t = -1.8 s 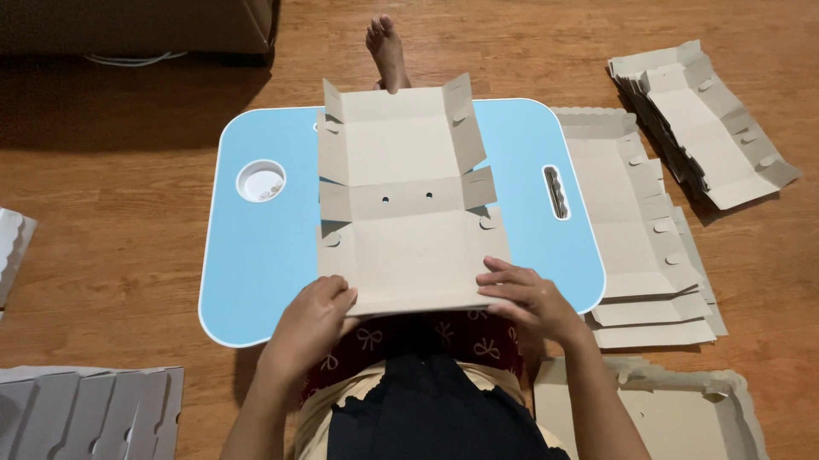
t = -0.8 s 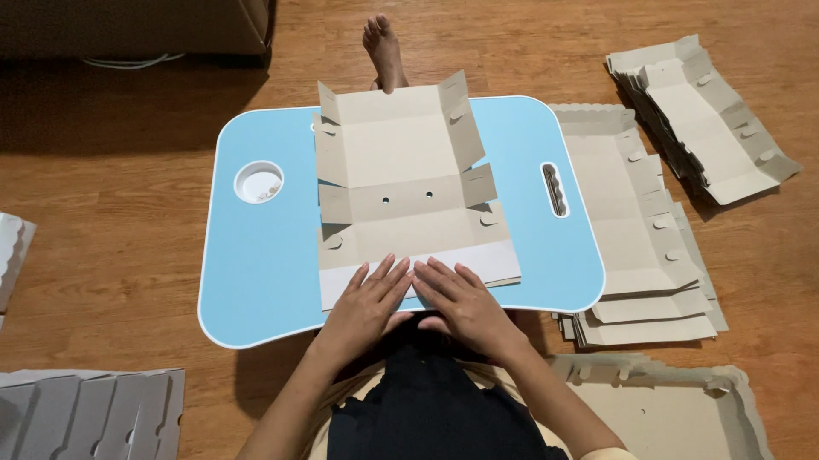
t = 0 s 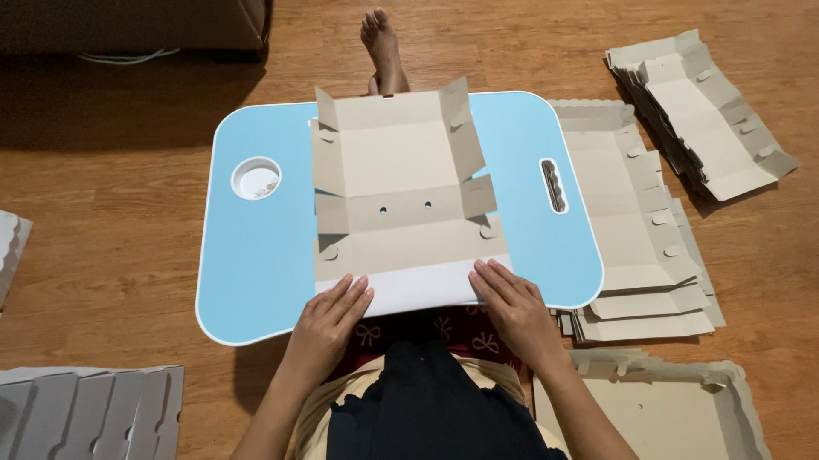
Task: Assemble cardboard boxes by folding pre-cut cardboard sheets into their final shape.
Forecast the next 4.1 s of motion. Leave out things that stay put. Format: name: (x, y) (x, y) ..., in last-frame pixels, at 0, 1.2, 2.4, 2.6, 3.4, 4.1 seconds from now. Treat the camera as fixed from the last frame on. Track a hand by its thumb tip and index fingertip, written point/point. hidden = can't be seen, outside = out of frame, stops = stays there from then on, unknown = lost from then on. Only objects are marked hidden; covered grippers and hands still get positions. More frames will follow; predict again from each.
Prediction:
pre-cut cardboard box sheet: (406, 204) (413, 196) (397, 183) (397, 172) (394, 162) (389, 166)
left hand: (333, 314)/(371, 291) (334, 220)/(306, 173) (428, 239)/(428, 204) (423, 224)/(425, 193) (399, 191)/(407, 170) (352, 166)/(340, 144)
right hand: (485, 299)/(471, 274) (500, 191)/(503, 186) (420, 227)/(418, 190) (420, 208)/(422, 174) (403, 129)/(413, 102) (393, 142)/(406, 93)

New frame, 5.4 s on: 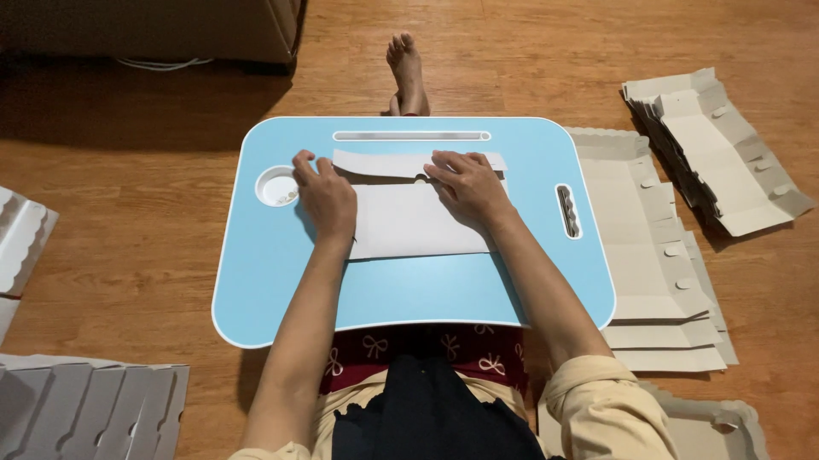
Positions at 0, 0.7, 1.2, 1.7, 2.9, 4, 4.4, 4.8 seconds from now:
pre-cut cardboard box sheet: (416, 202) (406, 203) (403, 200) (401, 200) (408, 201) (394, 209) stops
left hand: (330, 178)/(332, 171) (397, 182)/(389, 157) (368, 175)/(357, 149) (369, 175)/(357, 150) (398, 183)/(397, 156) (428, 185)/(412, 146) (432, 185)/(423, 158) (365, 194)/(360, 166)
right hand: (429, 181)/(422, 171) (424, 179)/(432, 155) (406, 178)/(411, 154) (408, 176)/(417, 151) (447, 164)/(465, 142) (399, 198)/(389, 165) (402, 209)/(388, 175) (431, 175)/(435, 150)

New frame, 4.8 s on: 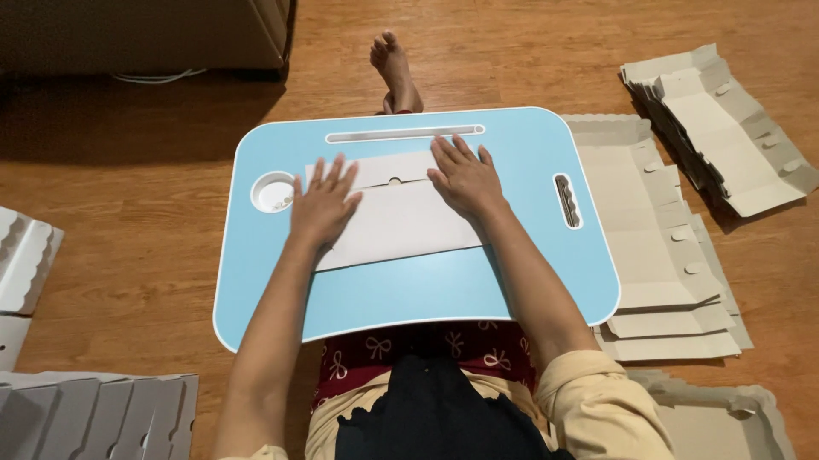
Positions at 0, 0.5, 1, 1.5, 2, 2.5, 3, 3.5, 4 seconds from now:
pre-cut cardboard box sheet: (397, 207) (398, 208) (398, 207) (402, 208) (402, 198) (408, 193) (416, 162) (417, 172) (420, 165)
left hand: (363, 193)/(357, 166) (319, 186)/(300, 151) (303, 163)/(300, 163) (306, 162)/(301, 162) (321, 166)/(305, 163) (332, 160)/(323, 152) (347, 171)/(339, 155) (350, 191)/(349, 159) (366, 197)/(361, 168)
right hand: (428, 170)/(432, 146) (486, 148)/(495, 130) (486, 141)/(484, 136) (485, 137)/(481, 125) (490, 134)/(484, 118) (480, 185)/(478, 159) (503, 138)/(508, 128) (499, 155)/(501, 127) (505, 145)/(506, 135)

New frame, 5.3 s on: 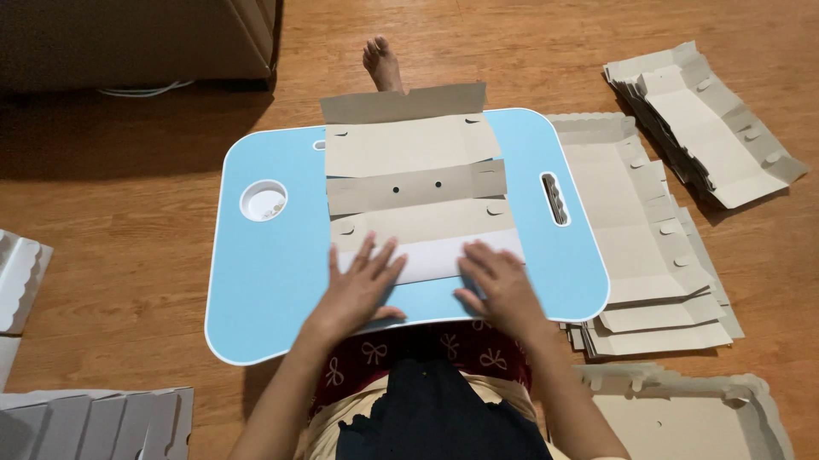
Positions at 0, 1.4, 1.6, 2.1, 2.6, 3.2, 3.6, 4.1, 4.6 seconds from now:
pre-cut cardboard box sheet: (417, 192) (412, 201) (405, 201) (398, 201) (403, 198) (405, 193) (409, 192) (402, 193) (393, 193)
left hand: (405, 321)/(403, 261) (346, 294)/(368, 290) (352, 293)/(370, 277) (363, 307)/(342, 262) (371, 308)/(386, 290) (417, 329)/(411, 288) (440, 350)/(448, 280) (437, 351)/(456, 282) (443, 344)/(451, 292)
right hand: (455, 289)/(457, 261) (516, 269)/(514, 280) (513, 271)/(505, 272) (467, 288)/(518, 235) (489, 279)/(528, 242) (432, 308)/(440, 272) (450, 296)/(446, 286) (478, 257)/(488, 227) (446, 258)/(447, 250)

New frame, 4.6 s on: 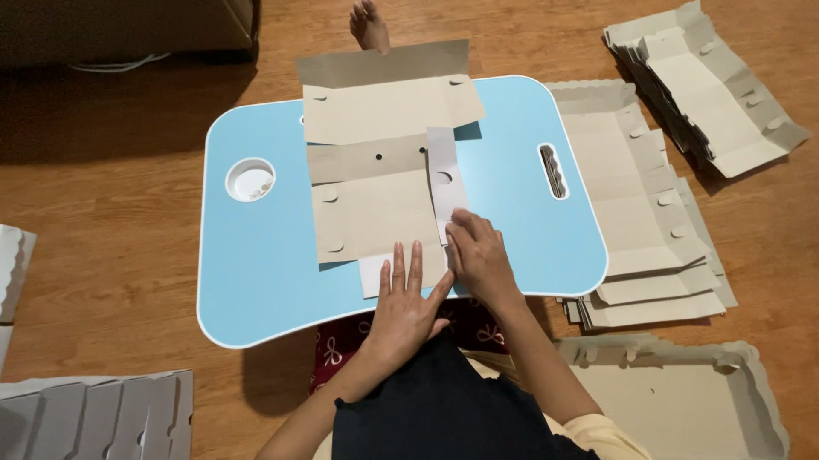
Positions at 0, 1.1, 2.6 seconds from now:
left hand: (444, 325)/(452, 273) (382, 247)/(384, 219) (380, 214)/(360, 186)
right hand: (446, 237)/(447, 229) (435, 236)/(444, 208) (431, 238)/(436, 211)

